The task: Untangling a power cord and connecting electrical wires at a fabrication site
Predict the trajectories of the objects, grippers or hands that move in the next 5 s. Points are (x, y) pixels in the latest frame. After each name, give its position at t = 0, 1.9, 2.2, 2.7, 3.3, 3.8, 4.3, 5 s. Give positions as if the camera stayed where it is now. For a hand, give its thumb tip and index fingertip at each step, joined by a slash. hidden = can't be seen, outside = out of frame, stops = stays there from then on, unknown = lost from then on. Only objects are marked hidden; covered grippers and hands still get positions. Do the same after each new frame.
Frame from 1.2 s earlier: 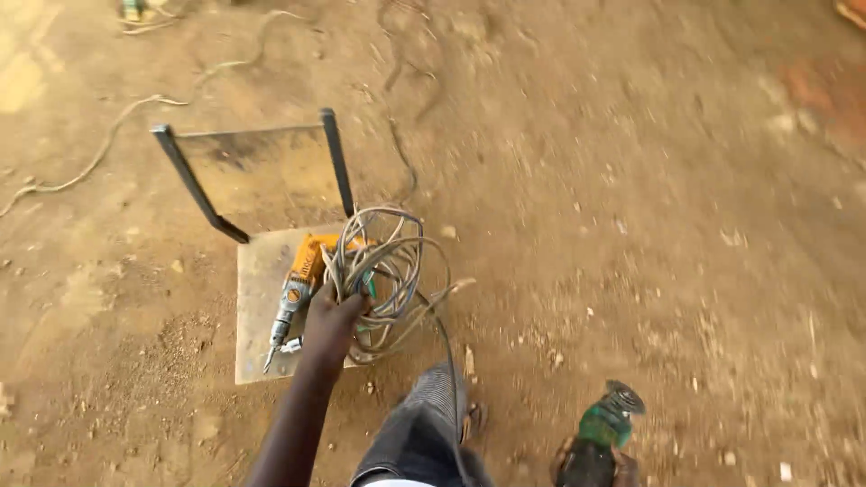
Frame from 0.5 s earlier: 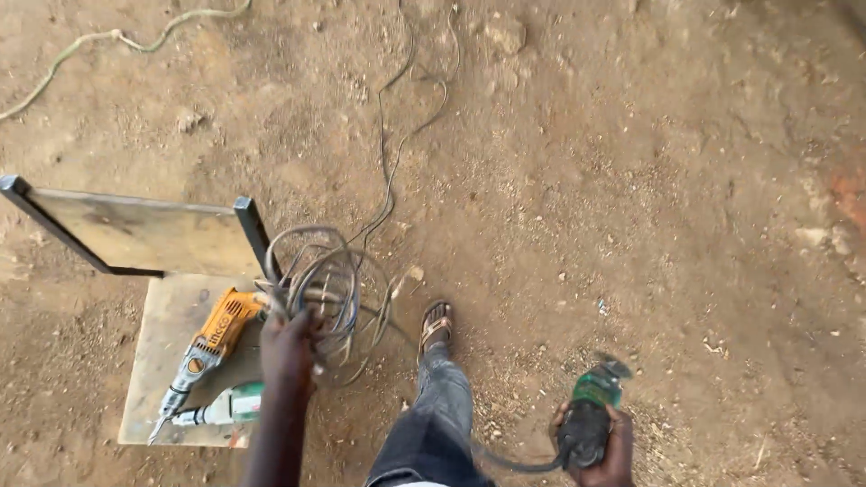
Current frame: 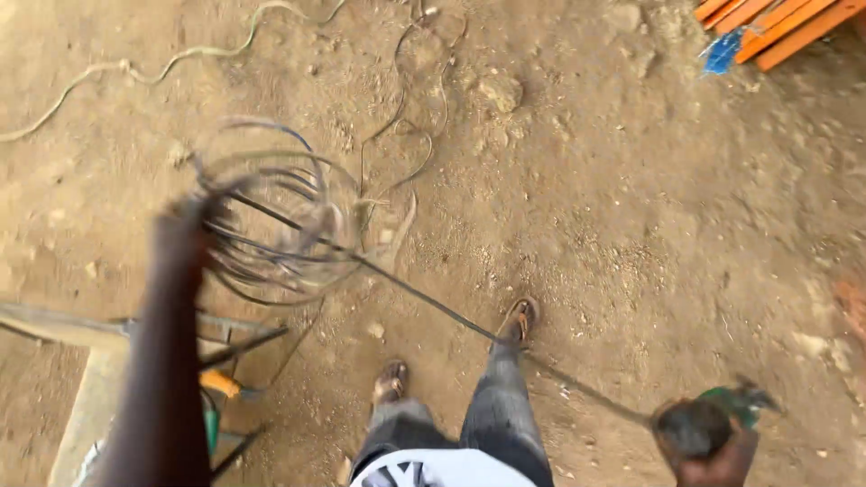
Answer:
green angle grinder: (714, 417) hidden (634, 32) (546, 137) (486, 144) stops
long grey-white power cord: (281, 227) outside outside (508, 19) (484, 67) (510, 6) (550, 22) outside
left hand: (207, 195)/(221, 204) outside outside (524, 50)/(531, 56) (543, 115)/(540, 120) (531, 15)/(509, 28) outside outside

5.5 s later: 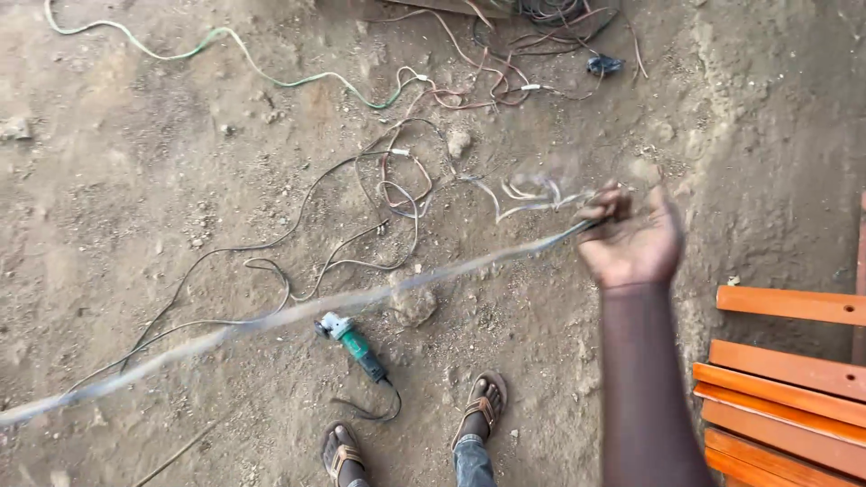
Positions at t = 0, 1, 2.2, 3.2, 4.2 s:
long grey-white power cord: (406, 284) (375, 359) (578, 349) (642, 218) (552, 100)
right hand: (637, 188)/(613, 189) (454, 348)/(439, 359) (726, 239)/(702, 249) outside outside

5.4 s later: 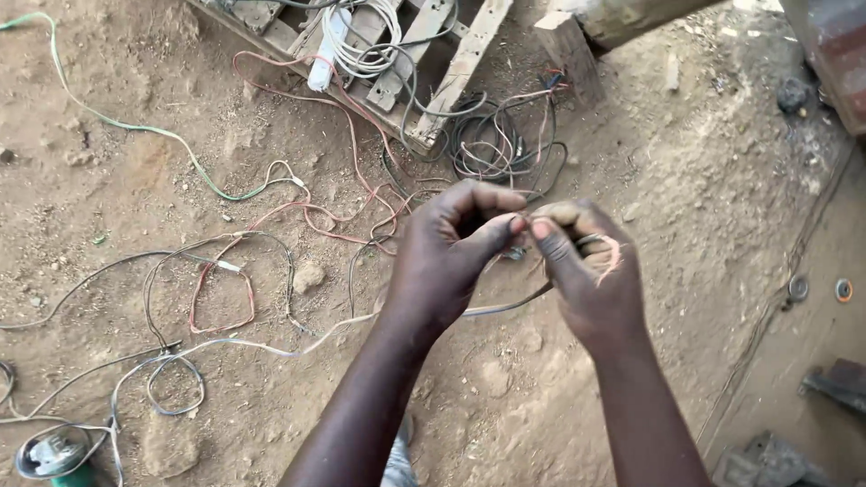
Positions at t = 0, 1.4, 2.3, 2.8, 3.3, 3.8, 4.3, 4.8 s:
long grey-white power cord: (368, 318) (465, 178) (516, 103) (514, 101) (510, 107) stops
left hand: (525, 221)/(523, 199) (562, 104)/(565, 107) (562, 79)/(564, 86) (567, 76)/(562, 84) (556, 85)/(557, 86) stops
right hand: (536, 219)/(533, 219) (582, 81)/(583, 78) (580, 78)/(580, 73) (574, 83)/(572, 80) (576, 89)/(574, 82) (569, 91)/(563, 89) (573, 83)/(571, 78) (573, 96)/(569, 89)

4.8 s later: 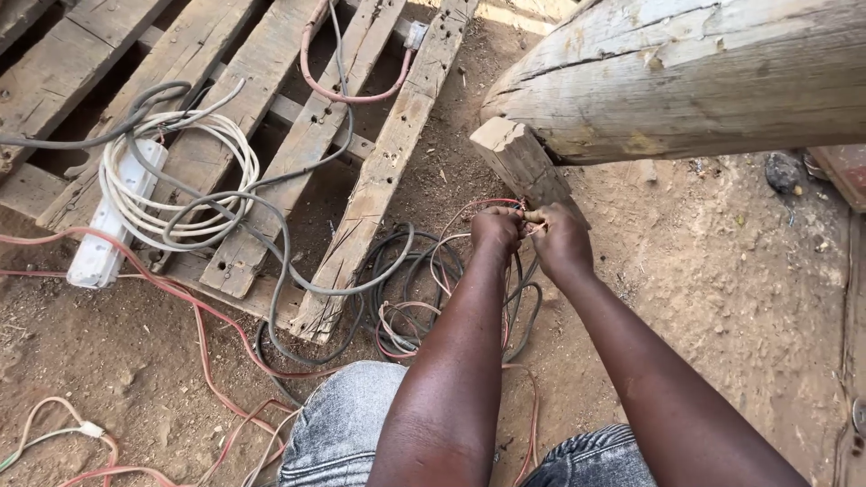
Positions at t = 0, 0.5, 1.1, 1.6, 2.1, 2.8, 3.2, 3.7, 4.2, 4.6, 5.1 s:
left hand: (517, 214)/(518, 214) (518, 216)/(516, 214) (527, 210)/(529, 212) (527, 210)/(526, 215) (524, 210)/(524, 210) (524, 198)/(525, 205) (515, 207)/(528, 221) (517, 212)/(526, 222) (520, 209)/(521, 214) stops
right hand: (539, 233)/(531, 222) (537, 230)/(529, 216) (534, 232)/(531, 215) (533, 228)/(527, 204) (535, 226)/(531, 208) (541, 226)/(530, 209) (549, 212)/(539, 203) (538, 231)/(531, 223) (531, 228)/(526, 216) (531, 228)/(530, 219) (537, 231)/(534, 229)

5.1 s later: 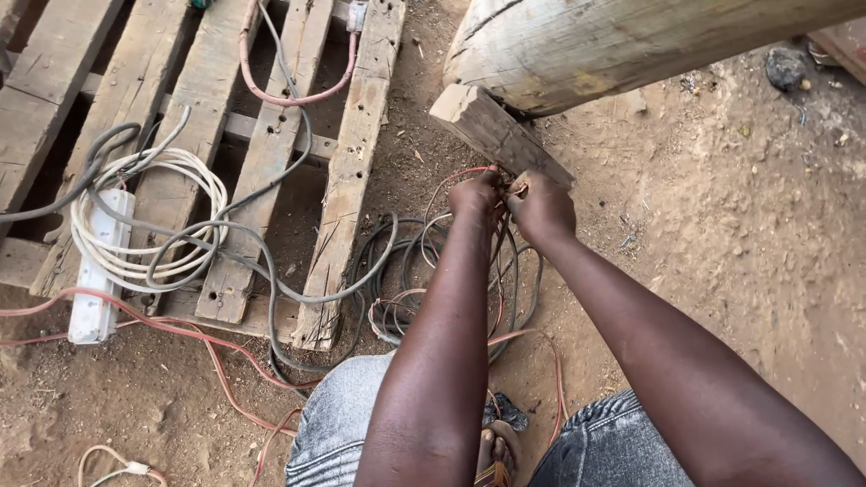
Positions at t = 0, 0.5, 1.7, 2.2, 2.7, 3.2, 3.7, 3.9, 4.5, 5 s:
long grey-white power cord: (428, 233) (430, 231) (379, 303) (387, 236) (383, 234) (387, 227) (392, 221) (395, 220) (396, 218) (390, 223)
left hand: (494, 170)/(492, 185) (500, 170)/(490, 183) (531, 191)/(548, 181) (533, 190)/(534, 193) (524, 199)/(528, 196) (519, 201)/(528, 198) (513, 195)/(513, 198) (510, 194)/(511, 193) (512, 195)/(510, 193) (512, 186)/(513, 196)
right hand: (512, 197)/(509, 195) (510, 194)/(507, 189) (548, 183)/(546, 183) (546, 162)/(547, 183) (545, 200)/(541, 186) (540, 205)/(539, 228) (555, 215)/(556, 219) (555, 214)/(554, 215) (552, 213)/(551, 208) (535, 195)/(540, 188)

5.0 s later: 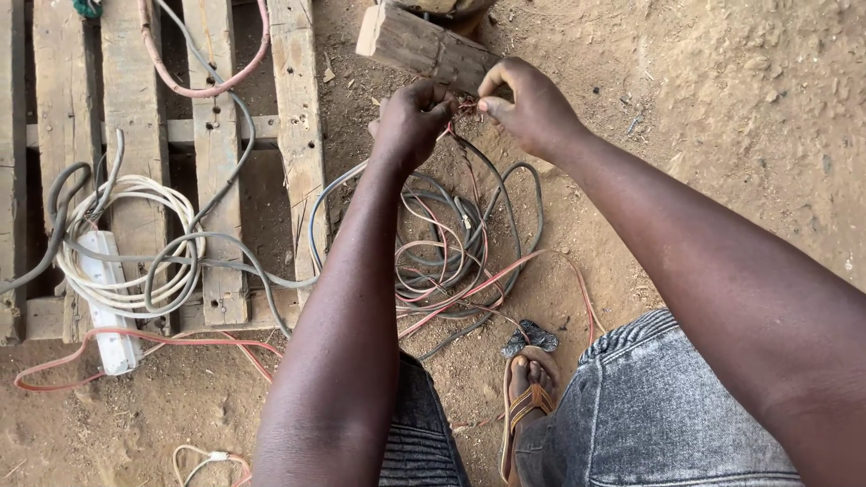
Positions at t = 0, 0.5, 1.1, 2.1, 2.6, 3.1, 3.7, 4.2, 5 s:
left hand: (450, 105)/(455, 117) (460, 111)/(456, 119) (445, 104)/(447, 105) (463, 105)/(460, 103) (446, 67)/(447, 79) (449, 82)/(450, 82) (467, 107)/(460, 101) (461, 103)/(457, 101) (458, 107)/(458, 114)
right hand: (480, 107)/(482, 98) (484, 109)/(485, 121) (495, 128)/(479, 105) (489, 156)/(474, 120) (480, 158)/(469, 103) (477, 167)/(464, 105) (479, 173)/(471, 111) stops

